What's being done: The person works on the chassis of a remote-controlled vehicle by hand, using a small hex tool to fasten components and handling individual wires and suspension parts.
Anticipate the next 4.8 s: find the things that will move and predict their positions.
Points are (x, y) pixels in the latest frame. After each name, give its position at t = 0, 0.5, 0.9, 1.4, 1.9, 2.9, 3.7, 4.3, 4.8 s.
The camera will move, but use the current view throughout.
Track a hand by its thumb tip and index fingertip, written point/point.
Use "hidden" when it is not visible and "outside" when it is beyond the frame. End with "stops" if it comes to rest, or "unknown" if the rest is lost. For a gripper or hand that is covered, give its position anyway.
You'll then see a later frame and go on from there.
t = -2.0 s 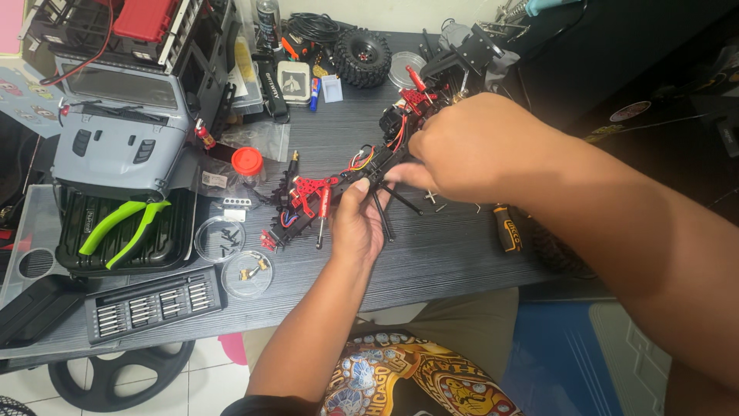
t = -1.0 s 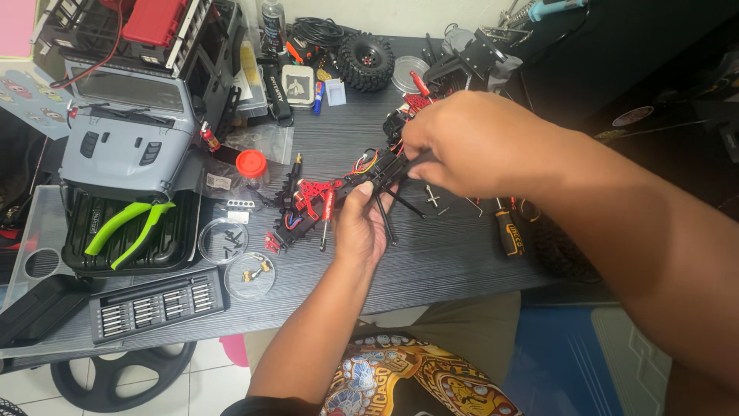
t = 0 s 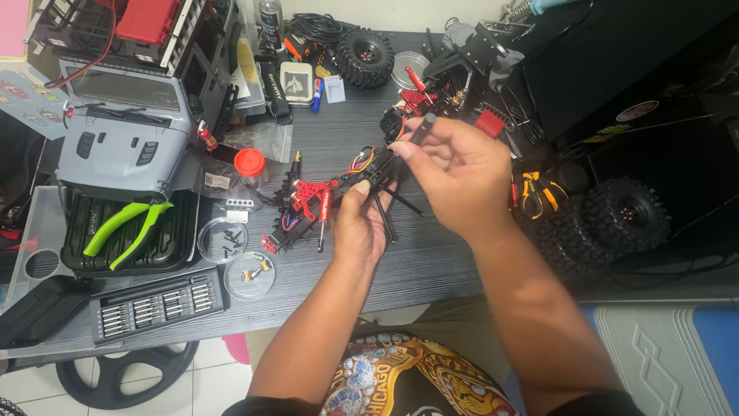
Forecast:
dark gray precision screwdriver: (416, 139) (417, 140) (409, 142) (430, 127) (398, 176) (388, 182) (430, 145) stops
right hand: (401, 148)/(408, 120) (402, 147)/(422, 104) (400, 148)/(404, 108) (422, 138)/(427, 96) (387, 183)/(391, 175) (392, 184)/(389, 173) (444, 124)/(414, 125) (438, 116)/(419, 135) (442, 117)/(421, 136)

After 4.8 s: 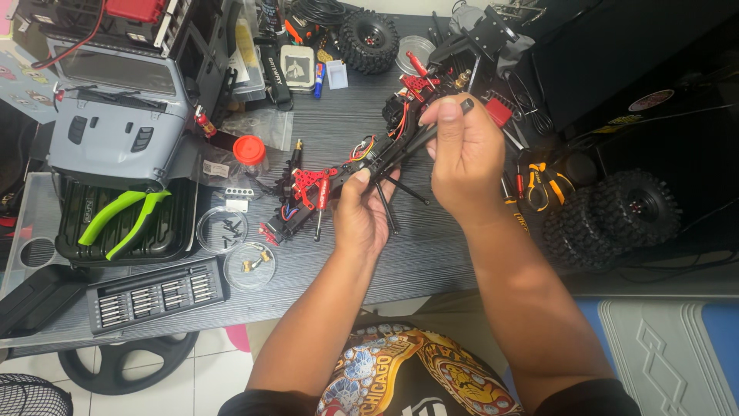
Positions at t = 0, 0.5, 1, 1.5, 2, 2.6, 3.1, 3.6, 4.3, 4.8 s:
dark gray precision screwdriver: (435, 129) (428, 135) (428, 134) (419, 153) (423, 131) (414, 119) (409, 126) (416, 127) (417, 130) (420, 132)
right hand: (449, 102)/(426, 122) (438, 108)/(419, 126) (437, 109)/(420, 126) (427, 128)/(415, 141) (431, 109)/(419, 124) (412, 130)/(421, 91) (401, 134)/(417, 80) (415, 127)/(434, 84) (413, 140)/(449, 86) (419, 138)/(432, 93)

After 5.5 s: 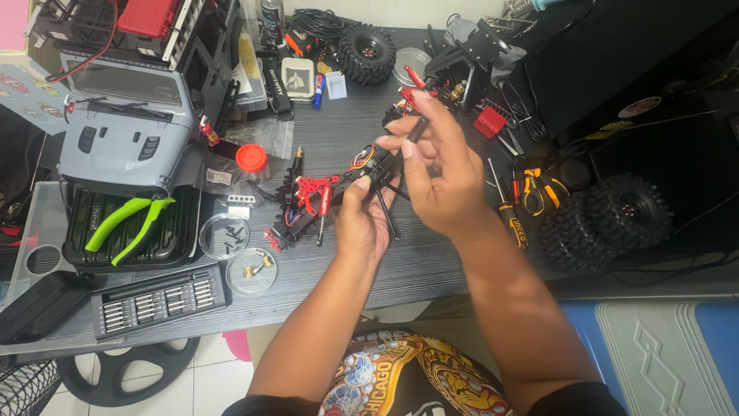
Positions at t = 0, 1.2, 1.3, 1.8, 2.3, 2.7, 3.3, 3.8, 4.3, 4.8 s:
dark gray precision screwdriver: (410, 141) (413, 143) (414, 143) (414, 138) (412, 166) (394, 170) (415, 163) (443, 139) (427, 137) (427, 137)
right hand: (405, 149)/(421, 97) (408, 145)/(426, 93) (399, 145)/(423, 99) (412, 141)/(430, 84) (386, 176)/(399, 164) (389, 176)/(393, 165) (396, 166)/(397, 160) (437, 123)/(425, 127) (420, 123)/(417, 128) (422, 121)/(416, 129)

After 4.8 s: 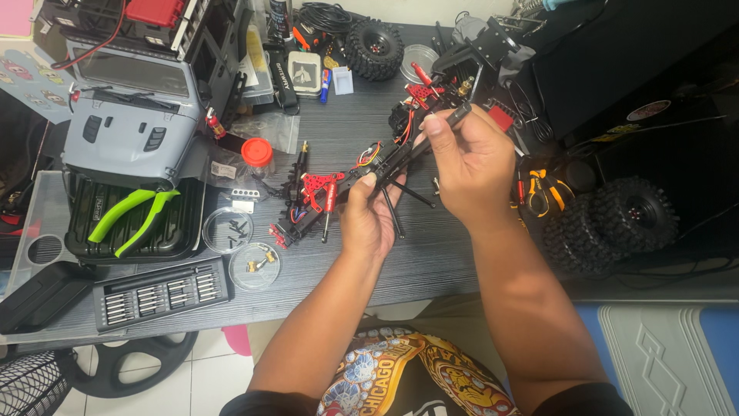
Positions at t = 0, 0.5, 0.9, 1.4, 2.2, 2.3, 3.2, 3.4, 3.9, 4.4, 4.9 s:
dark gray precision screwdriver: (435, 135) (429, 138) (436, 136) (423, 139) (424, 141) (416, 146) (422, 139) (417, 145) (422, 138) (446, 125) (404, 171)
right hand: (431, 119)/(425, 127) (425, 123)/(422, 128) (431, 124)/(427, 128) (422, 133)/(451, 74) (417, 138)/(433, 90) (405, 141)/(426, 96) (412, 132)/(423, 84) (409, 137)/(420, 94) (410, 136)/(431, 87) (444, 131)/(465, 87) (393, 177)/(402, 167)

